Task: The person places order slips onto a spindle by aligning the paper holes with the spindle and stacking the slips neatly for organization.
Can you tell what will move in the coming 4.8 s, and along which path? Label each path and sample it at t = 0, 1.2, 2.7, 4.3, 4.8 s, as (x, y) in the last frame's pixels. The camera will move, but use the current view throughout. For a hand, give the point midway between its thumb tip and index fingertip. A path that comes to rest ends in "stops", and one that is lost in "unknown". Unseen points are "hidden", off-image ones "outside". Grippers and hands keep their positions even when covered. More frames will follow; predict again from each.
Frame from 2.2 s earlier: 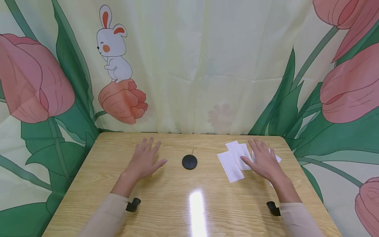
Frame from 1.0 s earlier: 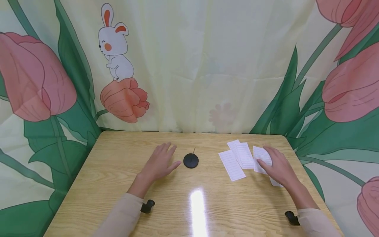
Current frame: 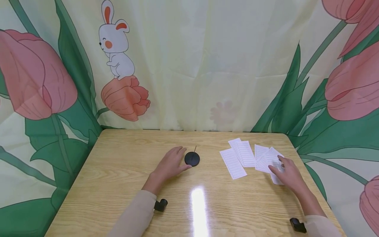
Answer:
white lined order slip: (277, 172) (278, 173) hidden hidden (284, 158)
right hand: (277, 162) (286, 175) unknown

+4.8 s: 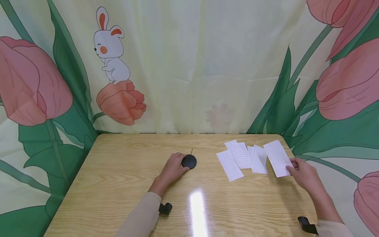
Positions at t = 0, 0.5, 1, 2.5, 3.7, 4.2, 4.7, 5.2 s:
white lined order slip: (278, 158) (262, 150) (244, 146) (211, 148) (209, 150) (209, 152) (208, 154) (205, 161)
left hand: (190, 162) (190, 163) (189, 154) (196, 141) (194, 146) (194, 147) (194, 150) (193, 154)
right hand: (293, 166) (274, 157) (256, 152) (223, 149) (221, 149) (221, 150) (220, 155) (217, 163)

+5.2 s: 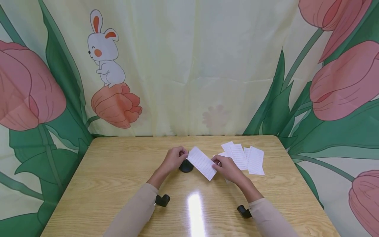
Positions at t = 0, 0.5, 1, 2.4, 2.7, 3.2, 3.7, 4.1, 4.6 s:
white lined order slip: (202, 163) (201, 169) stops
left hand: (189, 156) (189, 160) (188, 161) stops
right hand: (214, 165) (212, 173) (211, 174) (253, 159) (260, 159) (263, 166) (265, 165) stops

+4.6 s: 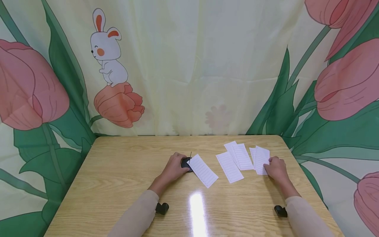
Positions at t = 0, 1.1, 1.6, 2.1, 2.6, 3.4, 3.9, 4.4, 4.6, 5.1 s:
white lined order slip: (262, 161) (260, 161) (261, 162) (261, 163) (262, 159) (266, 158) (262, 152) (252, 147) (247, 148) (236, 147)
left hand: (190, 163) (190, 164) (190, 163) (190, 163) (190, 164) (190, 164) (189, 159) (186, 154) (187, 152) (192, 145)
right hand: (271, 164) (271, 163) (272, 170) (273, 167) (273, 164) (278, 162) (273, 157) (263, 151) (259, 150) (248, 151)

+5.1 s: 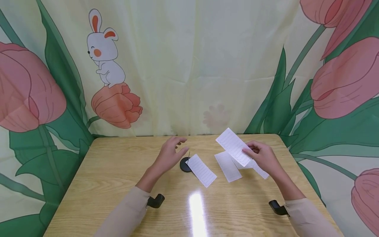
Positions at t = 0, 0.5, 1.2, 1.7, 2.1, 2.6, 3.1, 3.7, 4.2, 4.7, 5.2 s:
white lined order slip: (234, 147) (223, 148) (212, 150) (208, 152) (207, 153) (207, 153) (206, 155) (206, 155) (205, 159) (204, 165) (202, 169)
left hand: (190, 145) (200, 140) (197, 144) (193, 147) (192, 149) (192, 149) (192, 150) (193, 150) (192, 152) (192, 155) (191, 159)
right hand: (246, 150) (234, 151) (222, 151) (218, 151) (217, 153) (216, 154) (216, 155) (216, 157) (215, 162) (214, 169) (213, 171)

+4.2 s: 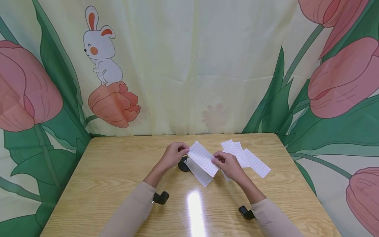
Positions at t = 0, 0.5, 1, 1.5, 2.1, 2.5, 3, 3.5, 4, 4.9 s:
white lined order slip: (203, 159) (202, 164) (200, 168) (200, 170) stops
left hand: (191, 151) (190, 154) (190, 158) (189, 160) (189, 160) (189, 159) (186, 158) (187, 161) stops
right hand: (213, 161) (212, 168) (211, 170) (211, 173) (211, 174) (216, 172) (229, 167) (248, 163) (262, 163) (269, 169)

